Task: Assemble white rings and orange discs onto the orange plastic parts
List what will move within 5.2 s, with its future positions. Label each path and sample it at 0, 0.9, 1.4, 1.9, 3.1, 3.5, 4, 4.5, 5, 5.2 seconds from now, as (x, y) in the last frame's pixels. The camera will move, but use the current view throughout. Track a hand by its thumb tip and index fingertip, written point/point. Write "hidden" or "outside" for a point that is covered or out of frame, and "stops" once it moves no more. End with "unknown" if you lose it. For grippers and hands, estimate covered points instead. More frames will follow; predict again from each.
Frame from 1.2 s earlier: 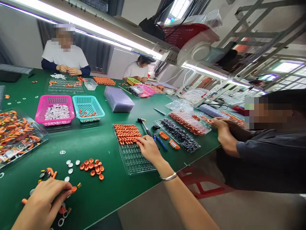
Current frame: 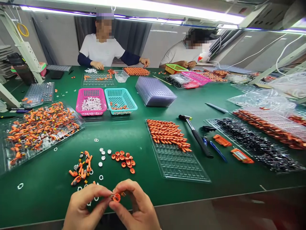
orange plastic earbud housing: (116, 198) (118, 199) (125, 205) (120, 201) (138, 192) (135, 191) (123, 192) (123, 195) stops
small white ring: (100, 164) (100, 164) (100, 164) (100, 164) (102, 163) (105, 172) (111, 189) (110, 193) (112, 195) (113, 198)
left hand: (108, 199)/(113, 197) (110, 198)/(108, 198) (106, 206)/(110, 202) (104, 201)/(115, 198) (101, 164)/(101, 166) (99, 166)/(100, 169) (106, 193)/(112, 188) (107, 196)/(113, 194) (107, 201)/(110, 190) (106, 201)/(111, 199)
right hand: (113, 201)/(117, 192) (120, 202)/(118, 190) (119, 200)/(114, 202) (120, 197)/(116, 207) (129, 188)/(131, 194) (123, 190)/(129, 194) (115, 191)/(118, 196) (114, 196)/(117, 200) (115, 197)/(116, 200) (116, 200)/(113, 203)

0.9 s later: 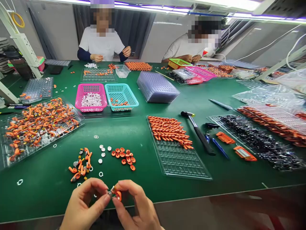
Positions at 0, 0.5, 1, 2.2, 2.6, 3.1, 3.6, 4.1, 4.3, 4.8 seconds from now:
orange plastic earbud housing: (117, 195) (124, 201) (119, 198) (137, 189) (135, 188) (123, 189) (122, 192) (123, 193) (121, 194) (124, 204)
small white ring: (100, 161) (100, 161) (100, 161) (101, 160) (104, 169) (110, 187) (109, 191) (111, 193) (113, 196) (116, 201)
left hand: (110, 195)/(107, 195) (105, 203)/(109, 199) (103, 197)/(114, 195) (101, 161)/(100, 162) (99, 162)/(99, 166) (105, 190)/(112, 185) (106, 193)/(113, 191) (106, 198)/(109, 187) (106, 198)/(111, 196) (107, 201)/(106, 201)
right hand: (119, 199)/(118, 187) (119, 196)/(113, 199) (119, 194)/(116, 204) (129, 185)/(130, 191) (122, 186)/(129, 190) (114, 188)/(117, 193) (113, 192)/(116, 197) (114, 193)/(115, 197) (115, 197)/(113, 200) (117, 201)/(118, 207)

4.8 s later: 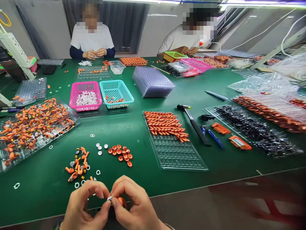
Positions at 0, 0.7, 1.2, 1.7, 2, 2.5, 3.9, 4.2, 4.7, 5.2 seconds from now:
orange plastic earbud housing: (120, 201) (138, 176) (130, 182) (126, 191) (123, 194) (123, 198) (115, 201) (115, 202) (117, 211) (118, 214)
small white ring: (110, 199) (134, 175) (128, 182) (117, 193) (113, 193) hidden hidden hidden hidden hidden
orange disc cap: (110, 151) (110, 149) (110, 166) (110, 191) (109, 193) (113, 199) (113, 200) (114, 201) (115, 199) (116, 203)
orange disc cap: (114, 148) (115, 147) (110, 139) stops
left hand: (104, 199)/(102, 200) (110, 148)/(114, 150) (113, 171)/(120, 174) (116, 195)/(116, 191) (117, 197)/(115, 193) (117, 201)/(115, 198) (114, 206)/(114, 198) (116, 205)/(113, 199) (108, 203)/(114, 203) (109, 208)/(116, 206)
right hand: (114, 198)/(114, 204) (133, 172)/(133, 180) (126, 179)/(127, 184) (117, 188)/(123, 195) (116, 191)/(119, 198) (116, 197)/(120, 201) (113, 199)/(113, 200) (117, 201)/(115, 197) (118, 202)/(115, 197) (120, 206)/(115, 201)

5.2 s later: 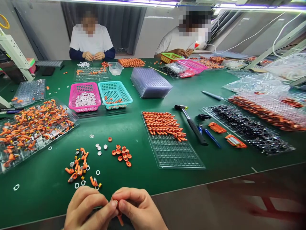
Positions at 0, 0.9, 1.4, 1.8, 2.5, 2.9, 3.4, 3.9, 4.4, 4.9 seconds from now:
orange plastic earbud housing: (119, 213) (118, 214) (117, 214) (117, 214) (116, 214) (117, 213) (114, 205) (112, 203) (109, 201) (110, 200)
orange disc cap: (116, 203) (113, 202) (113, 203) (113, 203) (113, 202) (113, 200) (114, 203) (110, 197) (106, 192) (105, 189)
left hand: (109, 207)/(116, 205) (107, 208)/(112, 207) (103, 209)/(112, 206) (105, 209)/(112, 208) (105, 206)/(113, 207) (105, 199)/(109, 197) (111, 205)/(112, 199) (112, 205)/(118, 208) (106, 193)/(110, 190) (106, 192)/(107, 188)
right hand: (120, 205)/(115, 201) (116, 203)/(113, 199) (116, 208)/(113, 202) (115, 205)/(112, 197) (116, 205)/(113, 199) (117, 200)/(115, 198) (117, 207)/(117, 198) (114, 220)/(117, 198) (112, 207)/(108, 192) (113, 201)/(110, 189)

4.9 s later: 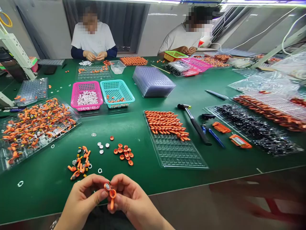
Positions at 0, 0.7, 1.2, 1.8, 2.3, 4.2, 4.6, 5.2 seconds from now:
orange plastic earbud housing: (112, 197) (111, 198) (112, 197) (113, 198) (114, 202) (131, 193) (123, 191) (112, 189)
orange disc cap: (108, 187) (110, 186) (112, 187) (112, 194) (113, 201) hidden hidden hidden
left hand: (109, 190)/(110, 186) (108, 194)/(111, 199) (110, 198)/(110, 205) (113, 195)/(110, 201) (114, 197)/(115, 203) (124, 192)/(125, 198) (114, 191)/(117, 199) (106, 187)/(112, 191)
right hand: (116, 198)/(113, 187) (113, 204)/(109, 185) (112, 203)/(115, 192) (111, 203)/(113, 197) (111, 199)/(111, 199) unknown

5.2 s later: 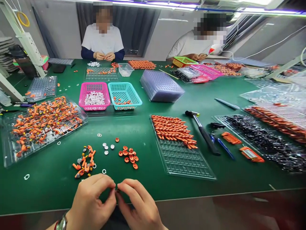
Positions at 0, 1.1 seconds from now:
orange plastic earbud housing: (116, 190) (116, 200)
left hand: (111, 187)/(117, 191) (119, 192)/(115, 211)
right hand: (122, 191)/(117, 188) (122, 198)/(120, 195)

